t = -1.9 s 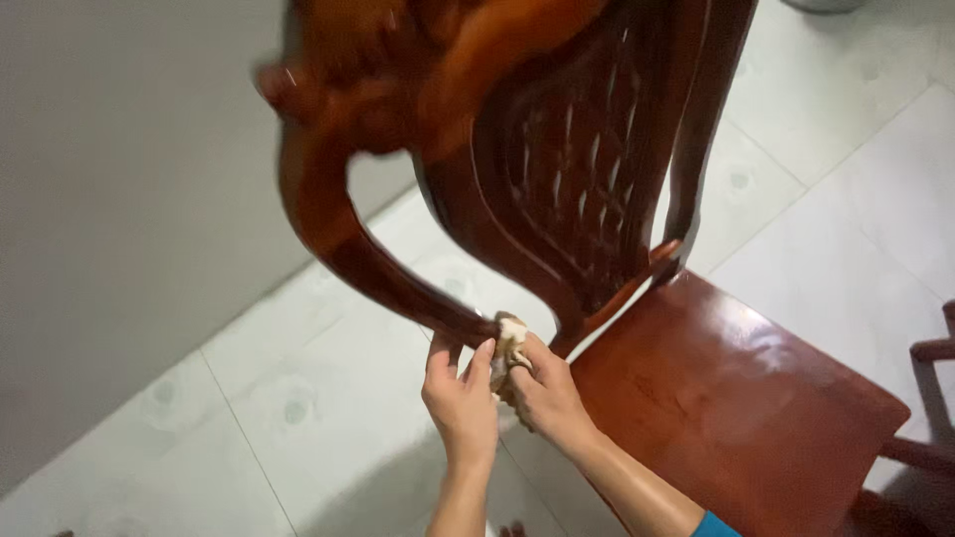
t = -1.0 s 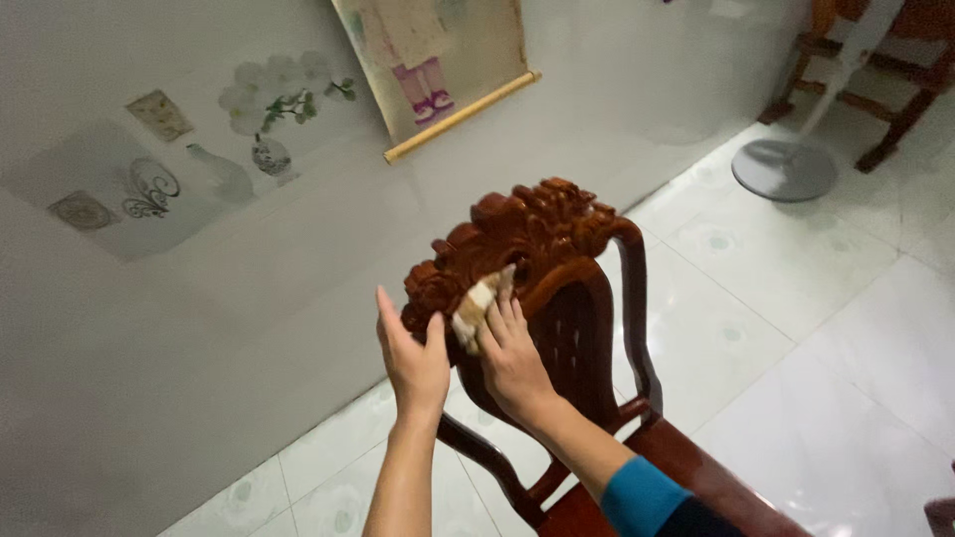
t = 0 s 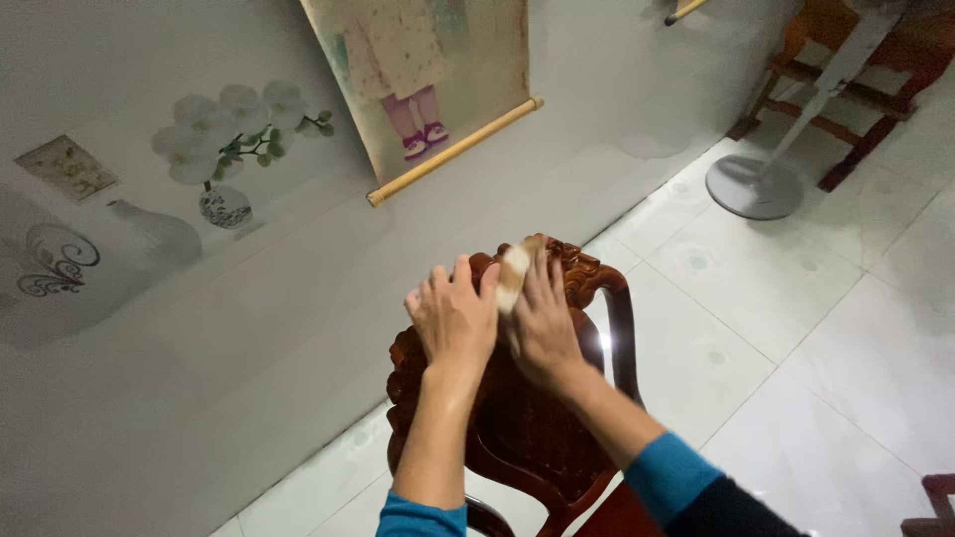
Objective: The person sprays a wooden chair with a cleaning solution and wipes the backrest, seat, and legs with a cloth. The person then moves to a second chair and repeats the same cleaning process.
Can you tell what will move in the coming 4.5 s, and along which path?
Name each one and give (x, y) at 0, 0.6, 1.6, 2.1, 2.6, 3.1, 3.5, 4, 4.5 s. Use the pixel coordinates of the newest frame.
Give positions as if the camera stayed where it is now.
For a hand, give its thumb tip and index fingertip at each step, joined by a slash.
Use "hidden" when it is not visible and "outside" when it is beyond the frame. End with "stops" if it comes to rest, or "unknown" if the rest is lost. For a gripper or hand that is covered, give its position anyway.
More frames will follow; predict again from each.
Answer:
white and tan striped cloth: (515, 273) (569, 277) (590, 304) (614, 305) (607, 316) (622, 354) (636, 399) (631, 409) (602, 302)
left hand: (495, 266)/(461, 256) (522, 250)/(471, 263) (599, 262)/(554, 288) (624, 305)/(615, 279) (590, 343)/(597, 332) (613, 328)/(588, 308) (606, 318)/(584, 304) (598, 317)/(578, 304) (574, 323)/(580, 306)
right hand: (496, 306)/(503, 258) (573, 282)/(568, 249) (581, 300)/(583, 294) (597, 316)/(593, 308) (612, 322)/(597, 321) (617, 367)/(605, 354) (617, 405)/(615, 380) (632, 405)/(619, 409) (601, 297)/(589, 309)

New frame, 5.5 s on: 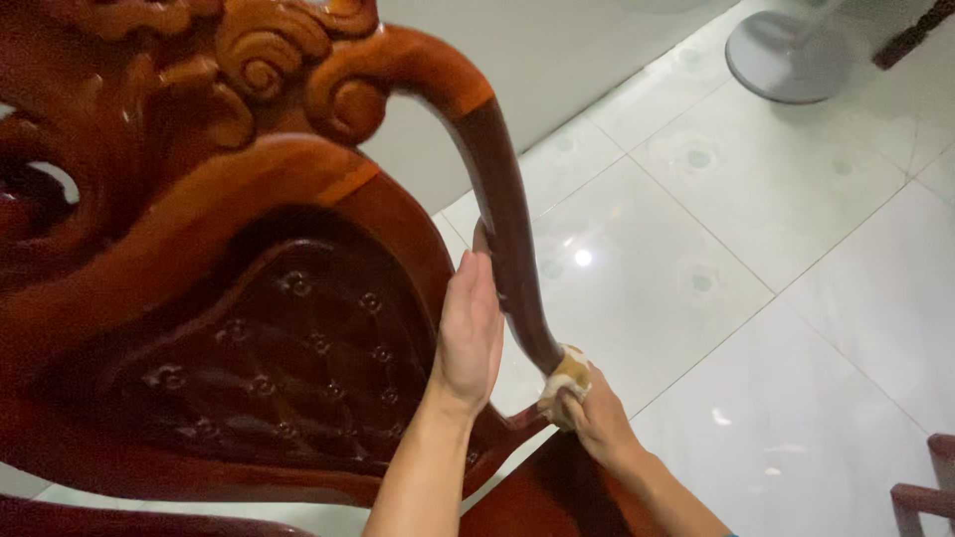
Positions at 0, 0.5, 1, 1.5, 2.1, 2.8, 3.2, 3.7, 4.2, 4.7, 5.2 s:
white and tan striped cloth: (564, 385) (514, 270) outside (469, 248) (511, 380) (499, 372) (482, 350) (424, 176) outside (365, 89) (437, 228)
left hand: (469, 255)/(496, 214) (455, 286)/(505, 251) (391, 248)/(443, 213) (396, 229)/(465, 213) (312, 160)/(373, 149) (313, 175)/(379, 158) (347, 185)/(389, 156) (389, 241)/(441, 207) (336, 182)/(420, 170) (338, 264)/(416, 203) (369, 251)/(426, 203)
right hand: (563, 385)/(559, 352) (516, 293)/(508, 269) (364, 46)/outside (458, 247)/(450, 234) (504, 375)/(504, 365) (499, 366)/(503, 341) (484, 346)/(484, 325) (420, 191)/(434, 118) (153, 66)/outside (374, 163)/(380, 128) (434, 268)/(417, 226)

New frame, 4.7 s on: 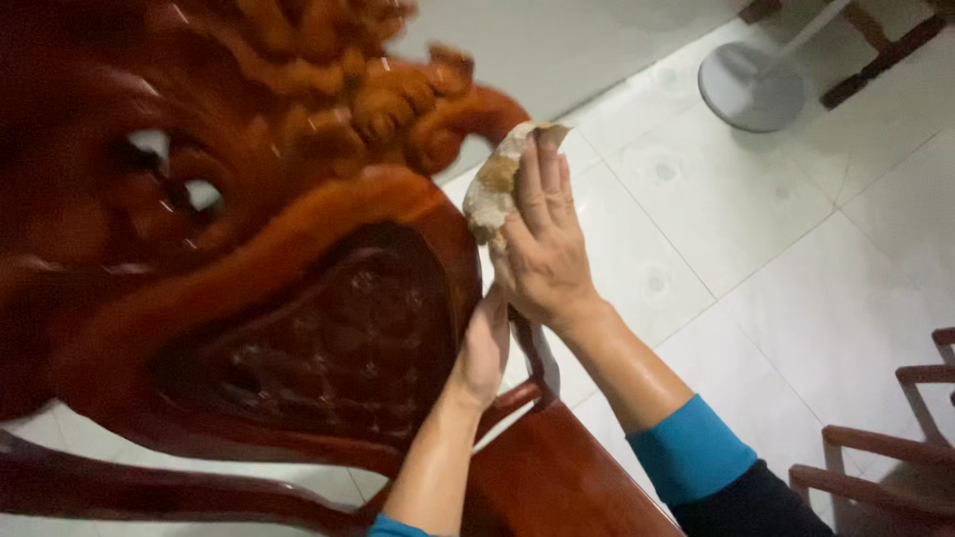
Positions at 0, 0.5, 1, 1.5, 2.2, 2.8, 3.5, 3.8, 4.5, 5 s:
white and tan striped cloth: (501, 179) (519, 266) (544, 399) (522, 319) (485, 191) (455, 167) (419, 133) (430, 106) (380, 119) (416, 168)
left hand: (469, 295)/(508, 248) (482, 284)/(513, 248) (483, 284)/(493, 244) (479, 292)/(496, 245) (513, 301)/(514, 261) (498, 281)/(504, 278) (482, 284)/(481, 266) (151, 204)/(118, 158) (298, 150)/(297, 153) (287, 162)/(312, 152)
right hand: (501, 229)/(507, 205) (510, 293)/(505, 264) (548, 395)/(532, 391) (525, 349)/(515, 321) (508, 222)/(491, 176) (463, 214)/(453, 190) (414, 155)/(428, 75) (424, 142)/(423, 74) (356, 122)/(410, 36) (396, 159)/(443, 84)

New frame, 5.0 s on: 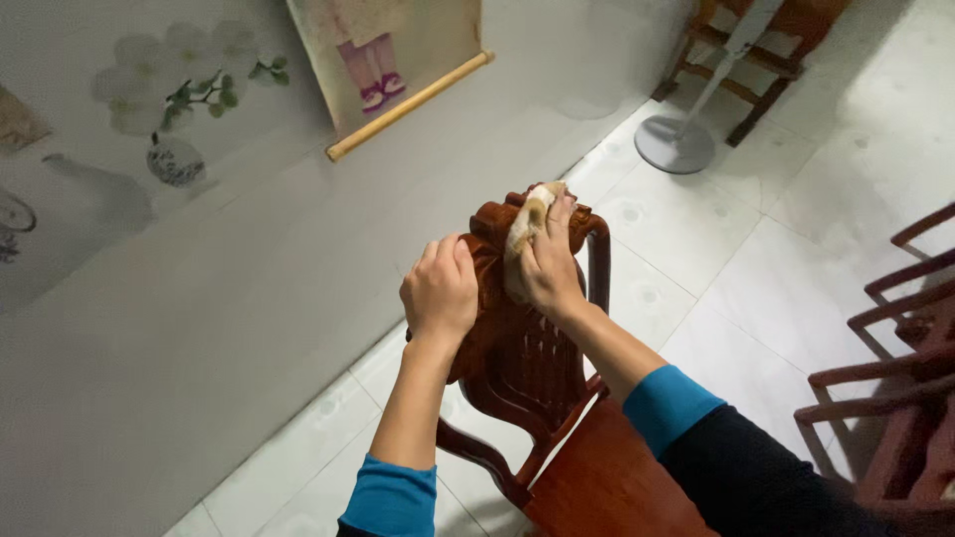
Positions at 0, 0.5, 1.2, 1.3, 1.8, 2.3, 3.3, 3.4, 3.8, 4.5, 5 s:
white and tan striped cloth: (528, 231) (502, 283) (583, 270) (608, 279) (751, 382) (812, 501) outside outside outside outside hidden
carved wooden chair: (534, 365) (534, 365) (534, 365) (534, 365) (534, 365) (534, 365) outside outside outside outside outside
left hand: (459, 242)/(459, 236) (482, 236)/(478, 224) (565, 262)/(598, 251) (582, 269)/(612, 270) (716, 361)/(806, 365) (767, 475)/(838, 464) (756, 497)/(848, 502) (763, 502)/(829, 498) outside outside outside
right hand: (518, 228)/(536, 182) (477, 303)/(477, 271) (555, 264)/(588, 248) (576, 278)/(616, 271) (714, 397)/(784, 403) (759, 490)/outside outside outside outside outside unknown

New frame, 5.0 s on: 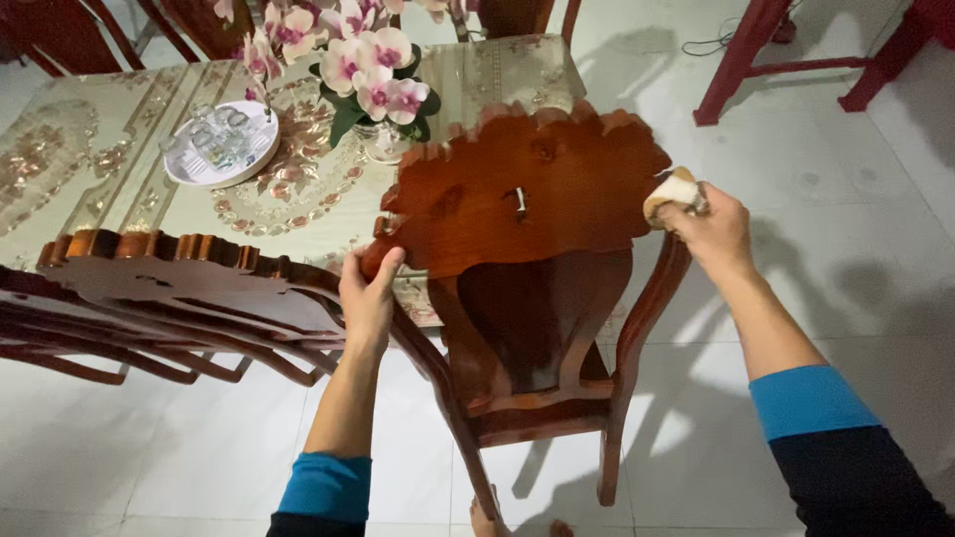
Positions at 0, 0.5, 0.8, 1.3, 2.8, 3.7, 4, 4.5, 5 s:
white and tan striped cloth: (673, 197) (683, 213) (674, 225) (682, 176) (656, 227) (664, 206) (640, 226) (638, 259) (650, 273)
carved wooden chair: (525, 310) (514, 283) (512, 281) (528, 270) (499, 262) (527, 260) (506, 265) (506, 282) (519, 294)
left hand: (397, 248)/(383, 246) (412, 180)/(405, 177) (416, 175)/(407, 172) (428, 223)/(414, 217) (411, 160)/(397, 156) (441, 229)/(422, 224) (418, 218)/(400, 214) (412, 249)/(394, 239) (428, 273)/(410, 263)
right hand: (656, 203)/(665, 190) (668, 220)/(680, 213) (652, 233)/(688, 227) (651, 174)/(675, 164) (635, 236)/(670, 223) (638, 205)/(674, 177) (620, 231)/(654, 206) (622, 268)/(655, 235) (633, 279)/(671, 242)

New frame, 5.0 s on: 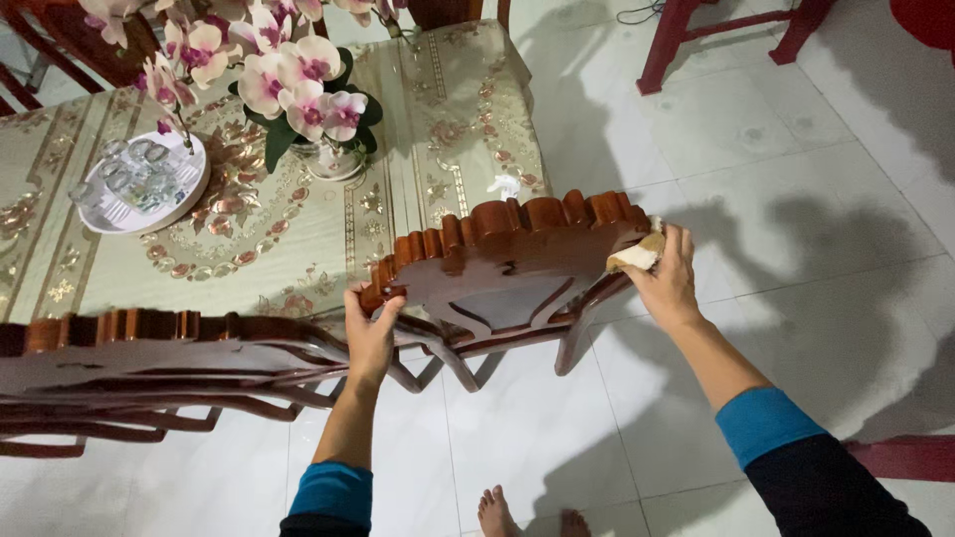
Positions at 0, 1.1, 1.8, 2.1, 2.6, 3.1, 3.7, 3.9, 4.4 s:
white and tan striped cloth: (637, 254) (629, 224) (109, 425) (49, 453) (9, 307) (163, 309) (202, 465) (229, 519) outside
second carved wooden chair: (164, 365) (164, 365) (164, 365) (164, 365) (164, 365) (147, 368) (165, 484) (186, 518) outside
left hand: (402, 291)/(379, 283) (435, 302)/(381, 266) (36, 448)/(59, 423) outside/(2, 445) outside/(7, 300) (53, 317)/(73, 319) (138, 515)/(139, 442) outside/(167, 515) outside
right hand: (620, 262)/(654, 217) (619, 231)/(624, 206) (142, 354)/(119, 357) (41, 411)/(46, 410) outside (141, 343)/(167, 295) (200, 494)/(196, 444) outside/(230, 502) outside

